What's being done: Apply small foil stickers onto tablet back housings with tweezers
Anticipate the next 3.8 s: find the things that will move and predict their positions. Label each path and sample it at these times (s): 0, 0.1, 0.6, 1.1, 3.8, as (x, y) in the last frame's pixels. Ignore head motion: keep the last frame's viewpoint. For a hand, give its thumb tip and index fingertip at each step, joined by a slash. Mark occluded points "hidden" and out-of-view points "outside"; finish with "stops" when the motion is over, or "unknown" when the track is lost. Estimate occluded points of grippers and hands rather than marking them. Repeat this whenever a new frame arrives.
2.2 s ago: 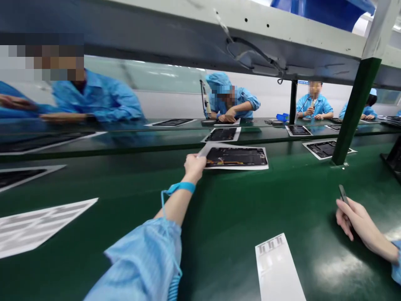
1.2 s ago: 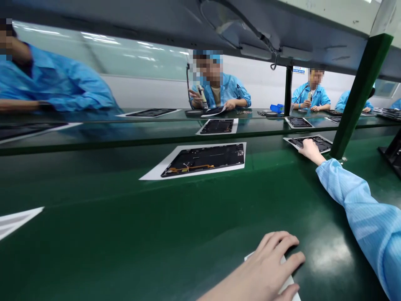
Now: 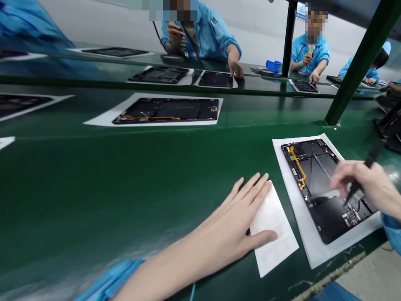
black tweezers: (363, 171) (321, 173) (270, 185) (270, 186) (373, 228)
white sheet of foil stickers: (273, 230) (272, 226) (274, 237) (277, 241) (268, 205)
left hand: (274, 230)/(273, 185) (272, 227)/(272, 182) (280, 230)/(274, 176) (279, 231)/(277, 190) unknown
right hand: (349, 164)/(334, 193) (300, 170)/(303, 197) (253, 192)/(258, 200) (258, 196)/(265, 201) (341, 219)/(345, 235)

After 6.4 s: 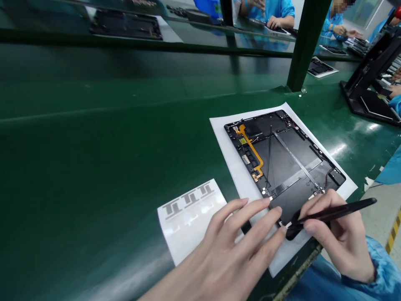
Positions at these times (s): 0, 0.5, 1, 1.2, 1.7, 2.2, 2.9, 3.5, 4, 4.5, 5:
black tablet back housing on white paper: (284, 166) (284, 166) (284, 166) (284, 166) (284, 166) (284, 166) (284, 166) (283, 167) (212, 80) (102, 64) hidden
black tweezers: (332, 213) (320, 211) (325, 203) (323, 204) (331, 199) (324, 201) (327, 190) (316, 189) hidden hidden hidden
left hand: (265, 248)/(283, 233) (262, 247)/(281, 239) (257, 245)/(285, 232) (258, 244)/(286, 228) (271, 241)/(286, 236) (277, 240)/(285, 237) (273, 163)/(277, 163) (247, 112)/(245, 113) (117, 19)/(116, 22) (97, 65)/(72, 49) (206, 196)/(208, 194)
right hand: (298, 222)/(303, 226) (290, 221)/(299, 224) (299, 210)/(306, 217) (295, 212)/(303, 218) (302, 204)/(307, 212) (297, 208)/(302, 215) (305, 191)/(305, 205) (303, 190)/(298, 200) unknown

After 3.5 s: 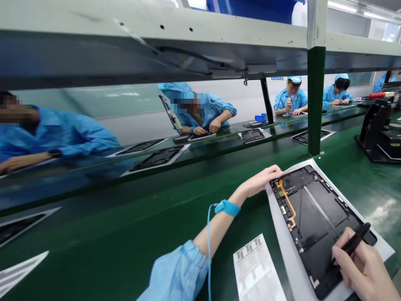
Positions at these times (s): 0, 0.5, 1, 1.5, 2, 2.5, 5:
black tablet back housing on white paper: (318, 222) (264, 161) (224, 168) (207, 172) stops
black tablet back housing on white paper: (311, 136) (311, 136) (311, 136) (311, 136) (294, 139) (295, 139) (313, 228)
black tweezers: (351, 245) hidden hidden hidden hidden hidden (379, 242)
left hand: (285, 176)/(283, 176) (231, 148)/(230, 148) (221, 168)/(215, 164) (262, 248)/(263, 247) (257, 248)/(261, 247) (256, 244)/(262, 245) (241, 284)/(259, 254)

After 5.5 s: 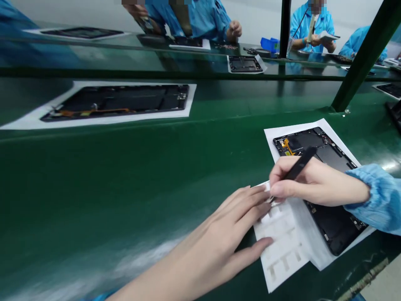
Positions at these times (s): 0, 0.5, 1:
black tweezers: (292, 174) (287, 168) (285, 168)
left hand: (265, 232)/(273, 206) (252, 237)/(280, 214) (257, 232)/(284, 210)
right hand: (249, 189)/(278, 196) (271, 173)/(279, 181) (273, 172)/(281, 179)

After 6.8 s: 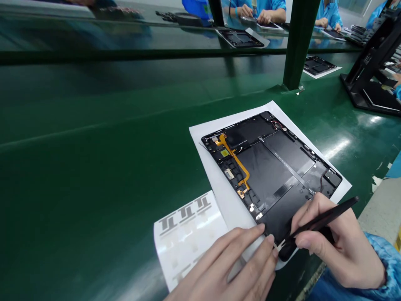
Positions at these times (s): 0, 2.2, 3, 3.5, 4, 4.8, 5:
black tablet back housing on white paper: (273, 174) (273, 174) (277, 179) (135, 71) hidden hidden hidden
black tablet back housing on white paper: (318, 65) (318, 65) (318, 65) (318, 65) (318, 65) (318, 65) (243, 42)
black tweezers: (318, 222) (333, 198) (330, 196) hidden hidden hidden hidden
right hand: (294, 234)/(299, 241) (310, 193)/(313, 210) (316, 195)/(310, 206) unknown

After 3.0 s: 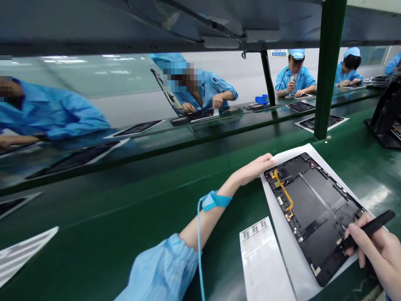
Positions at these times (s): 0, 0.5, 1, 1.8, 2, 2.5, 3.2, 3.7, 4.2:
black tablet back housing on white paper: (315, 211) (242, 144) (178, 159) stops
black tablet back housing on white paper: (321, 122) (321, 122) (321, 122) (321, 122) (295, 125) (259, 152) (325, 218) stops
black tweezers: (367, 231) hidden hidden hidden hidden hidden (389, 211) (268, 203) (274, 205)
white sheet of foil stickers: (264, 264) (264, 264) (264, 264) (264, 264) (264, 264) (265, 253) (277, 271) (274, 263) (275, 263)
left hand: (280, 165)/(277, 165) (216, 134)/(213, 134) (229, 178)/(229, 172) (265, 257)/(266, 245) (265, 255)/(266, 243) (266, 251)/(269, 239) (274, 254)/(278, 233) (266, 249)/(266, 246) (267, 247)/(265, 247)

